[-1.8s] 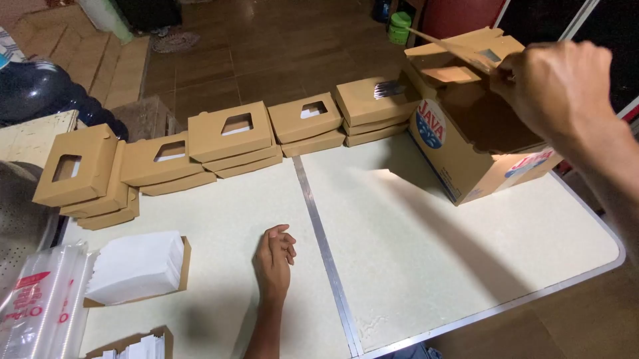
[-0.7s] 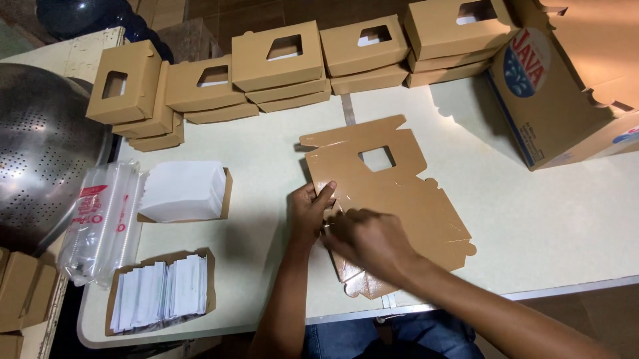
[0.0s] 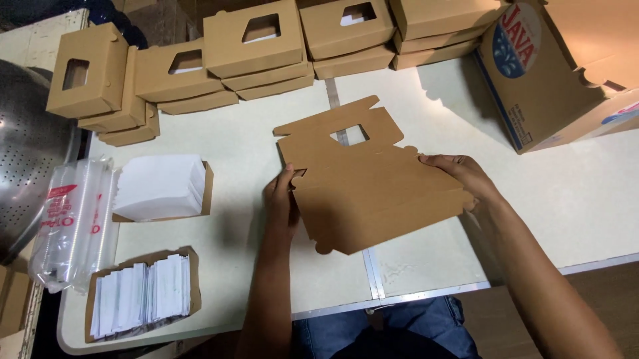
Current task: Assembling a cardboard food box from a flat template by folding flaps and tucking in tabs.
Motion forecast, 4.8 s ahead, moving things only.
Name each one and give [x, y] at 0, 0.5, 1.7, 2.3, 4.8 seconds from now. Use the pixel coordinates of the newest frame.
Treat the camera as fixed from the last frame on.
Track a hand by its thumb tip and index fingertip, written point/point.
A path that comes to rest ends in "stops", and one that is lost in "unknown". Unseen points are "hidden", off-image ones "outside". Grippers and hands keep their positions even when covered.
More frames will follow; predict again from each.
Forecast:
brown cardboard box template with window: [364, 182] [368, 179] [373, 186] [382, 208] [345, 172]
brown cardboard box template with window: [364, 179] [366, 177] [375, 192] [336, 115] outside
left hand: [293, 164]/[308, 172] [293, 164]/[302, 166] [386, 227]/[382, 240] [294, 133]/[301, 151] [364, 254]/[360, 242]
right hand: [423, 160]/[418, 169] [435, 157]/[430, 166] [432, 155]/[426, 170] [437, 206]/[431, 195] [592, 100]/[603, 71]

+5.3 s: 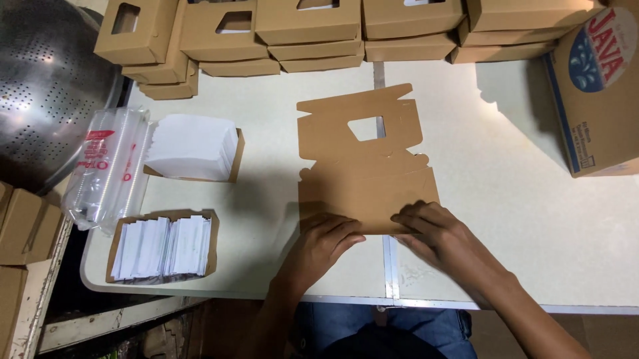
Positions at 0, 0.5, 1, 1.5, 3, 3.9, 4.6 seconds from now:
brown cardboard box template with window: [364, 168] [364, 165] [364, 164] [366, 165] [366, 165] [362, 174] [354, 177]
left hand: [360, 237]/[364, 227] [338, 224]/[337, 208] [345, 218]/[348, 201] [349, 244]/[364, 226] [312, 236]/[316, 229] [341, 251]/[356, 248] [375, 255]/[377, 227]
right hand: [395, 238]/[394, 222] [397, 216]/[396, 205] [394, 216]/[397, 190] [384, 242]/[374, 230] [430, 238]/[443, 203] [430, 226]/[432, 214] [426, 221]/[445, 183]

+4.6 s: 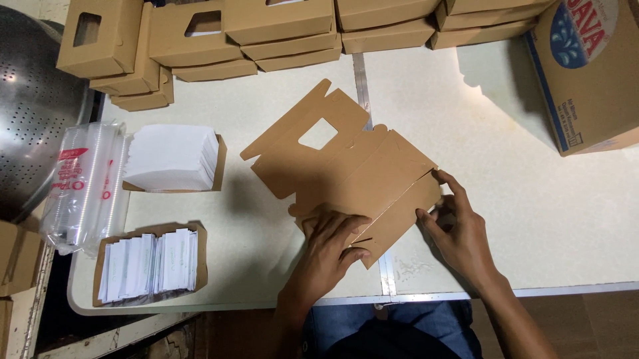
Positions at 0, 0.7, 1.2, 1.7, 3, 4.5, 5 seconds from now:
brown cardboard box template with window: [341, 175] [343, 175] [344, 174] [345, 173] [362, 177] [360, 164] [359, 164]
left hand: [369, 254]/[369, 225] [362, 256]/[372, 240] [383, 275]/[382, 228] [369, 270]/[371, 248] [308, 223]/[288, 198] [333, 217]/[326, 172] [340, 214]/[326, 157]
right hand: [420, 215]/[436, 173] [433, 194]/[441, 186] [433, 229]/[424, 207] [434, 215]/[429, 190] [425, 205]/[443, 215] [381, 214]/[404, 190] [383, 225]/[401, 194]

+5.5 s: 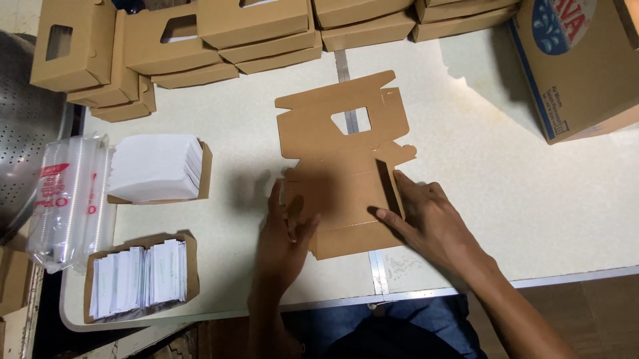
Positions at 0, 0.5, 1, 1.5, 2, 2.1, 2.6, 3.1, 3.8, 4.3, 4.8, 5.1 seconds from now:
brown cardboard box template with window: [344, 167] [342, 169] [341, 165] [351, 167] [356, 165] [358, 165] [359, 165] [361, 176] [364, 172] [367, 162] [360, 159] [361, 163]
left hand: [315, 218]/[279, 181] [323, 231]/[288, 184] [310, 226]/[270, 198] [299, 221]/[296, 193] [336, 224]/[316, 200] [337, 224]/[320, 204] [331, 224]/[319, 208] [307, 207]/[297, 167] [312, 202]/[275, 161] [317, 199]/[296, 163] [315, 195]/[314, 182] [326, 188]/[327, 192]
right hand: [380, 213]/[397, 169] [366, 220]/[390, 169] [328, 220]/[327, 210] [313, 212]/[294, 181] [328, 202]/[315, 190] [328, 203]/[317, 191] [336, 201]/[316, 185] [380, 208]/[377, 198] [405, 192]/[446, 147] [409, 171]/[408, 145] [413, 186]/[413, 162] [410, 178]/[409, 162]

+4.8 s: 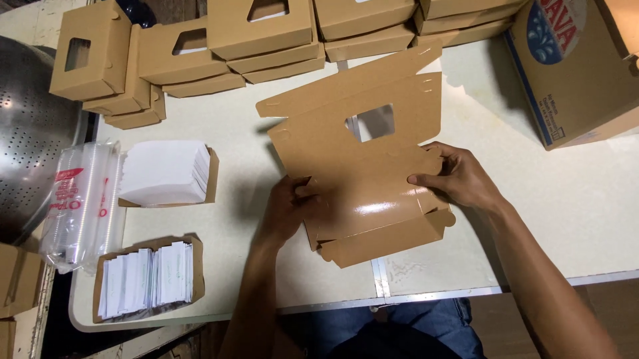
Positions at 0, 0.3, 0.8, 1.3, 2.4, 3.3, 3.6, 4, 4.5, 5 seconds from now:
brown cardboard box template with window: [361, 165] [363, 168] [400, 227] [392, 242] [395, 245] [389, 253] [376, 207] [373, 213] stops
left hand: [318, 200]/[317, 187] [329, 193]/[329, 197] [334, 207]/[346, 202] [336, 224]/[346, 218] [379, 237]/[363, 198] [314, 230]/[323, 207] [324, 205]/[321, 209] [326, 210]/[312, 203] [332, 217]/[328, 199] [323, 218]/[328, 219]
right hand: [413, 190]/[413, 168] [410, 183]/[409, 168] [424, 166]/[412, 141] [390, 217]/[386, 192] [414, 195]/[403, 173] [442, 213]/[428, 190] [426, 197]/[431, 212] [418, 210]/[422, 200] stops

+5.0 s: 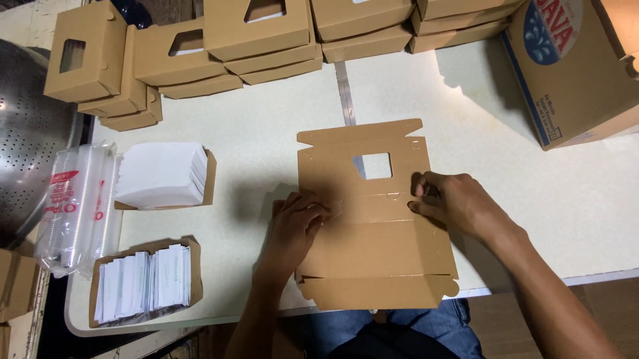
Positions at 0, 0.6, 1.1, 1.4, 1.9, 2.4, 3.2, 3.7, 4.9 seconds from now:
brown cardboard box template with window: [369, 214] [366, 214] [367, 212] [368, 216] [365, 218] [370, 216] [362, 200] stops
left hand: [321, 218]/[327, 219] [319, 214]/[325, 218] [317, 214]/[326, 214] [304, 205]/[304, 194] [311, 221]/[306, 208] [308, 188]/[285, 169] [306, 166]/[296, 145] [314, 162]/[320, 150] [317, 175]/[318, 149]
right hand: [417, 211]/[417, 199] [395, 222]/[392, 208] [402, 212]/[394, 204] [429, 194]/[417, 187] [417, 209]/[418, 196] [413, 168]/[422, 168] [398, 161]/[419, 157] [401, 160]/[419, 158] [393, 156]/[404, 151]

